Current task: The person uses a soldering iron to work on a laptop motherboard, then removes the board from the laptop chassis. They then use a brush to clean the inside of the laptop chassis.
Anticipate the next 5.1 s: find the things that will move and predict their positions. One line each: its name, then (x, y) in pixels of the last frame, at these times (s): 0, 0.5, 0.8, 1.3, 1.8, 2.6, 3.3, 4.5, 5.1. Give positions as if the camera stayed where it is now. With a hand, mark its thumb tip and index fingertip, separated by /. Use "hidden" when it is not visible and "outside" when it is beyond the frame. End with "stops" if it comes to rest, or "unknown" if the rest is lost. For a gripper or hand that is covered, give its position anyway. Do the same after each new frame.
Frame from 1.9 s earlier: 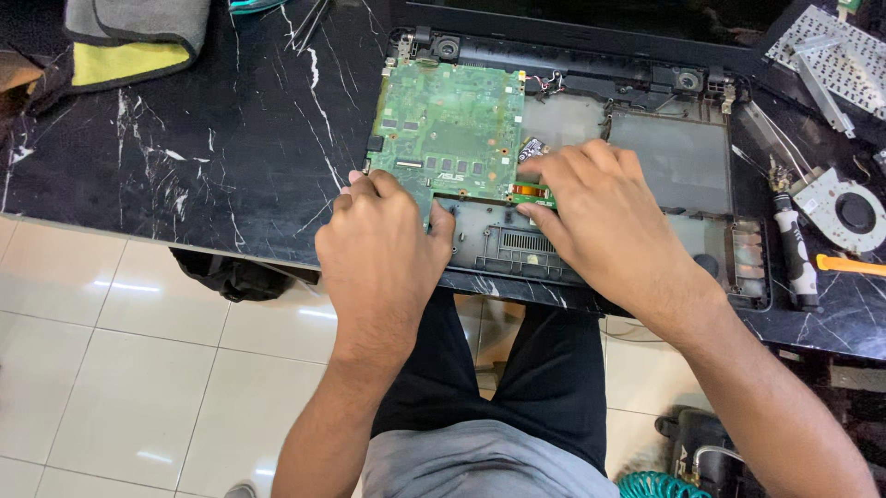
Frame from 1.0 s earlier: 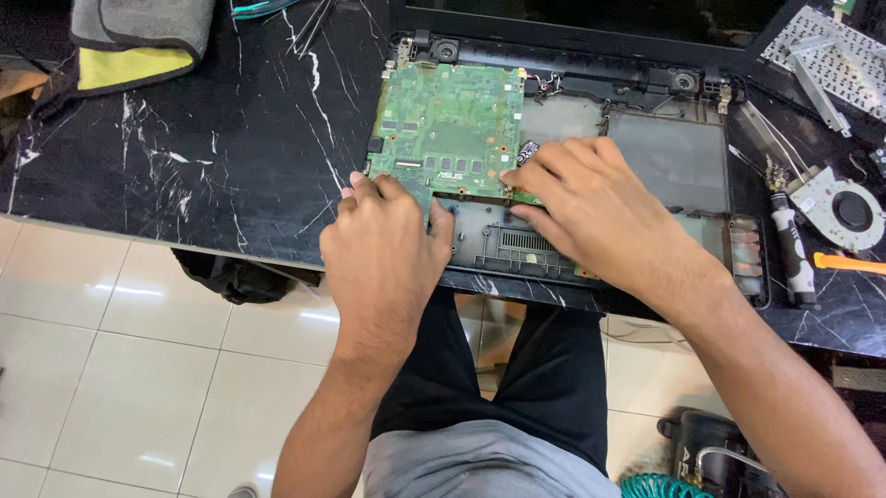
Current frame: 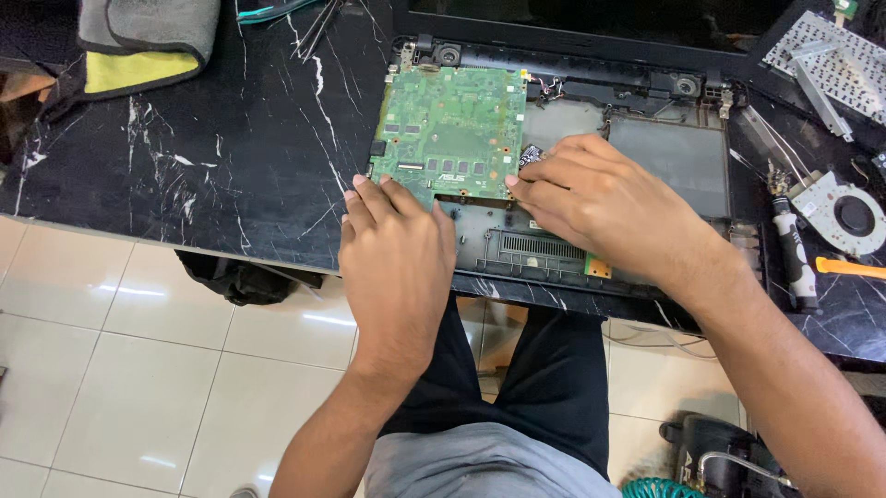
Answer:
left hand: (432, 207)/(382, 182) (434, 206)/(382, 183) (430, 207)/(380, 184) (432, 207)/(382, 184) (432, 207)/(382, 182) (436, 205)/(376, 145) (427, 205)/(389, 147) (424, 196)/(400, 156) (426, 197)/(404, 156)
right hand: (517, 203)/(521, 191) (520, 215)/(518, 185) (525, 223)/(526, 162) (535, 202)/(545, 149) (526, 194)/(554, 136) (514, 187)/(552, 140) (515, 184)/(535, 178) (513, 183)/(525, 176) (514, 179)/(529, 171)

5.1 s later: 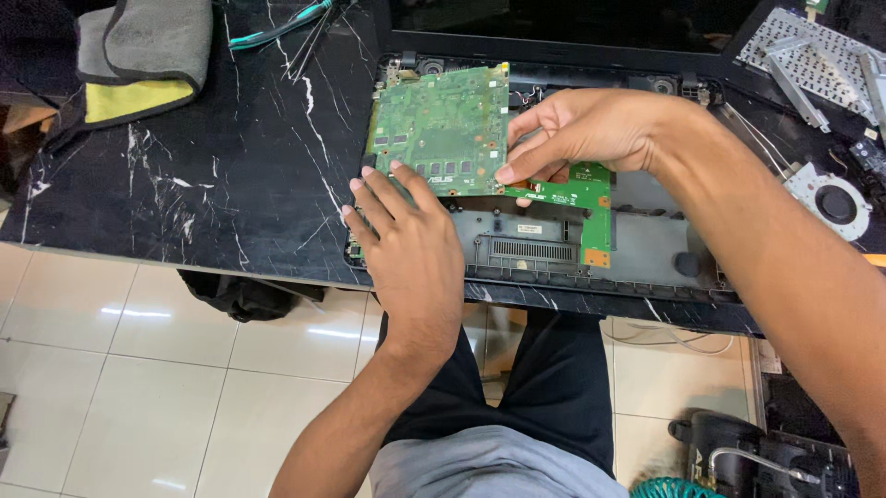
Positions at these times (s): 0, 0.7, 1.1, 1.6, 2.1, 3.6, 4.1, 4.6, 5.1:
green laptop motherboard: (438, 142) (436, 143) (439, 137) (445, 142) (442, 161) (436, 152) (204, 178) (137, 201) (128, 206)
left hand: (415, 207)/(393, 168) (403, 202)/(371, 165) (409, 213)/(361, 181) (406, 214)/(367, 173) (432, 229)/(362, 175) (372, 179)/(367, 118) (161, 225)/(151, 174) (116, 250)/(98, 211) (121, 261)/(81, 225)
right hand: (499, 185)/(513, 177) (499, 185)/(513, 170) (504, 175)/(518, 159) (505, 186)/(521, 176) (505, 206)/(522, 193) (519, 207)/(521, 138) (302, 192)/(307, 133) (248, 192)/(238, 157) (243, 197)/(224, 160)

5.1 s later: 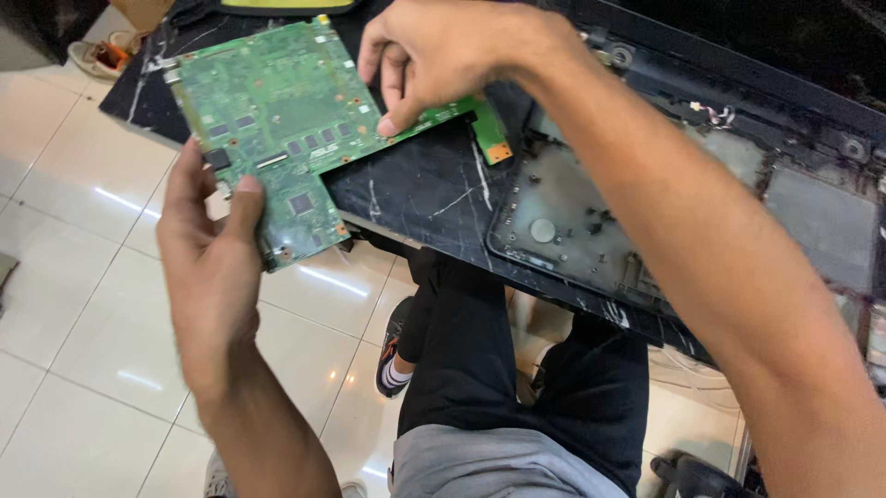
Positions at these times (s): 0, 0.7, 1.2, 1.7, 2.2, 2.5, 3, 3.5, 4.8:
green laptop motherboard: (280, 120) (280, 124) (277, 118) (254, 124) stops
left hand: (252, 178)/(214, 125) (246, 190)/(217, 138) (249, 183)/(167, 150) (422, 136)/(380, 72) outside outside outside outside unknown
right hand: (384, 141)/(368, 92) (381, 145)/(353, 71) (385, 126)/(381, 83) (588, 170)/(588, 138) outside outside outside outside outside

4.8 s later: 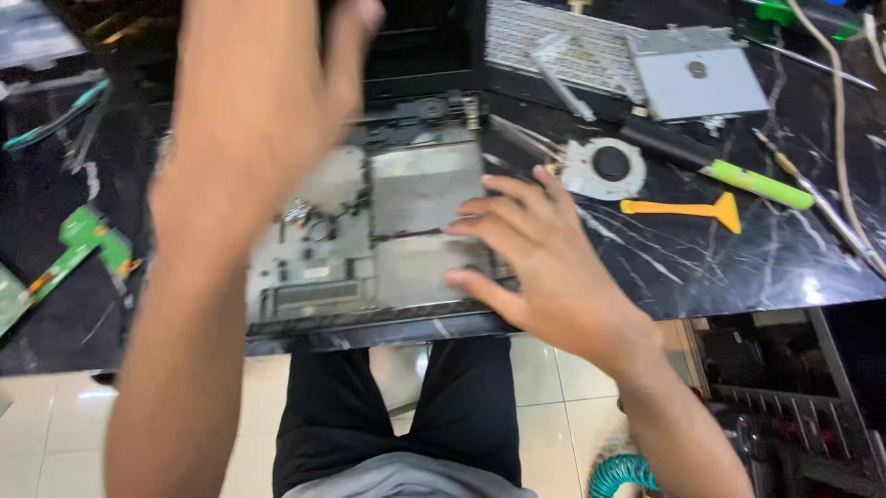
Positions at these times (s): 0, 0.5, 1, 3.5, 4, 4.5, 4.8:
teal and grey toothbrush: (58, 122) (58, 122) (58, 122) (58, 122) (45, 84) (81, 126) (119, 170)
black laptop with open chassis: hidden (345, 171) (284, 182) (317, 168) stops
right hand: (452, 272)/(451, 230) (453, 150)/(484, 114) (525, 99)/(516, 88) (369, 253)/(397, 210) (321, 230)/(374, 199) (329, 224)/(373, 194) (241, 192)/(255, 172)

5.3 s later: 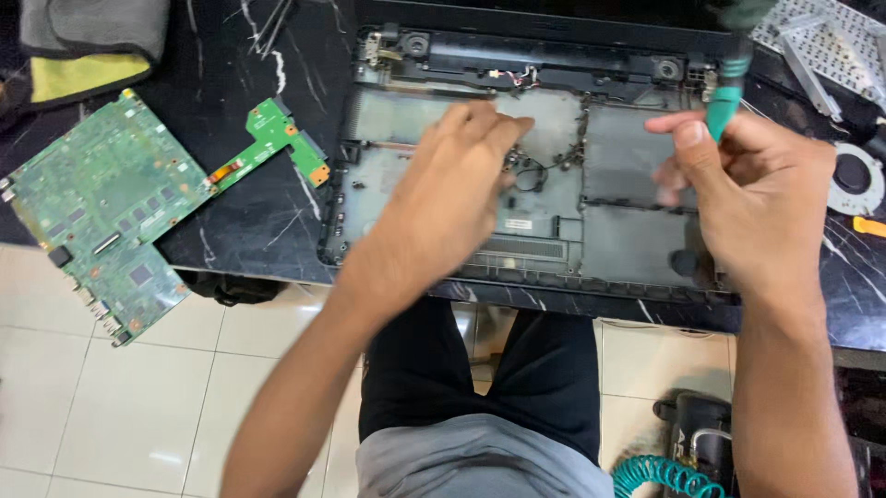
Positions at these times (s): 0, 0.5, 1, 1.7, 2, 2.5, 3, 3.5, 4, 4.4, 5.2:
teal and grey toothbrush: (724, 100) (703, 127) (660, 133) (496, 102) (571, 81) (487, 99) (429, 96) (416, 87) (411, 98) (427, 113) (476, 102)
left hand: (496, 181)/(526, 122) (476, 166)/(531, 136) (488, 188)/(525, 126) (325, 209)/(321, 89) (329, 214)/(324, 93) (331, 213)/(328, 92) (329, 215)/(317, 89) (322, 221)/(291, 84) (323, 218)/(300, 84) (324, 216)/(302, 84) (327, 213)/(306, 90)
right hand: (682, 117)/(657, 125) (688, 139)/(666, 132) (663, 152)/(652, 161) (531, 114)/(539, 124) (592, 90)/(617, 85) (523, 111)/(531, 116) (463, 106)/(488, 109) (451, 110)/(462, 114) (446, 108)/(460, 107) (453, 119)/(477, 120) (502, 115)/(520, 121)

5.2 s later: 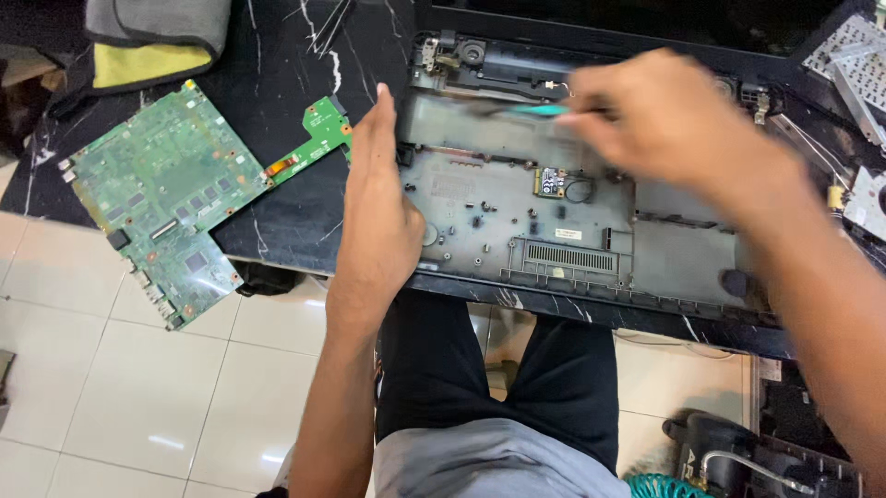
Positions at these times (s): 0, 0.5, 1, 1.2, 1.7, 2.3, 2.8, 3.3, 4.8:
teal and grey toothbrush: (551, 109) (543, 94) (513, 104) (543, 112) (503, 81) (524, 71) (585, 39) (602, 45) (533, 43)
right hand: (563, 123)/(580, 129) (559, 107)/(577, 107) (534, 117)/(549, 116) (561, 123)/(579, 128) (540, 95)/(532, 99) (559, 85)/(558, 91) (617, 58)/(620, 73) (634, 68)/(635, 83) (558, 59)/(561, 63)

